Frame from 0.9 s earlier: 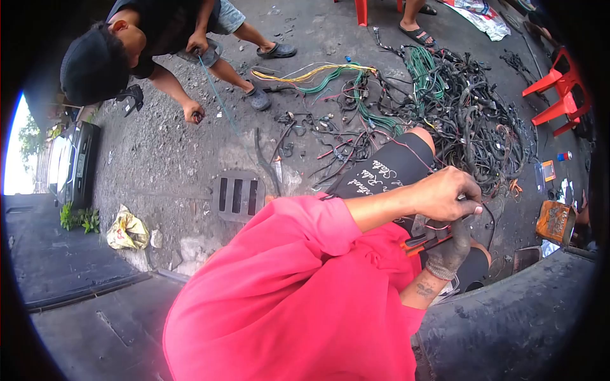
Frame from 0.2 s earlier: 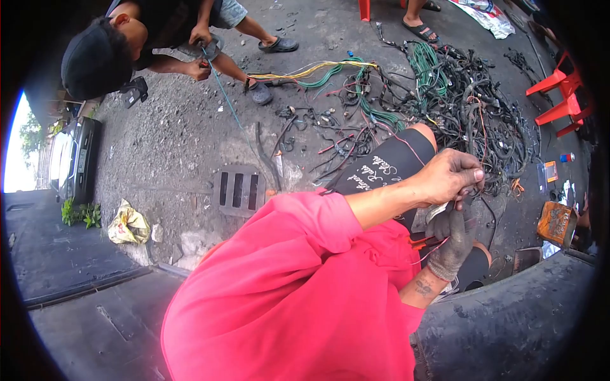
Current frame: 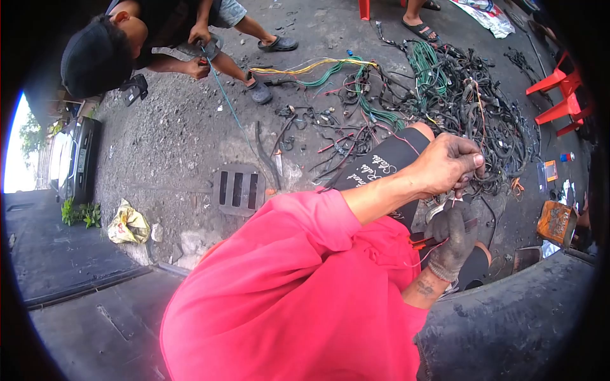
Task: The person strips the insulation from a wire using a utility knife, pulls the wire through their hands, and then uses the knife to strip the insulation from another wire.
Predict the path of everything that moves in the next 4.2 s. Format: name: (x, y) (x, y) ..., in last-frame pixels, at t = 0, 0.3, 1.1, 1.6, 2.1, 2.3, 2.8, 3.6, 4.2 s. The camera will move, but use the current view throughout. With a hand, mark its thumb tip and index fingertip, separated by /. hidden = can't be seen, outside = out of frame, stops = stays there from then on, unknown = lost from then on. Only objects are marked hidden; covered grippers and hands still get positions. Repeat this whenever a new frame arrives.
red utility knife: (423, 244) (410, 245) (439, 273) (484, 301) (478, 306) hidden hidden hidden hidden
copper wire with pink insulation: (457, 193) (460, 181) (430, 152) (398, 145) (416, 158) (424, 164) (449, 185) (447, 132) (443, 189)
left hand: (483, 159)/(479, 176) (490, 143)/(488, 160) (393, 36)/(408, 51) outside (283, 1)/(292, 7) (366, 3)/(374, 10) unknown
right hand: (455, 209)/(449, 212) (445, 224)/(437, 232) (494, 268)/(479, 277) (518, 300)/(510, 305) (507, 295)/(501, 295) (500, 274)/(499, 283) (484, 219)/(498, 209) (438, 209)/(438, 201) (430, 204)/(429, 198)

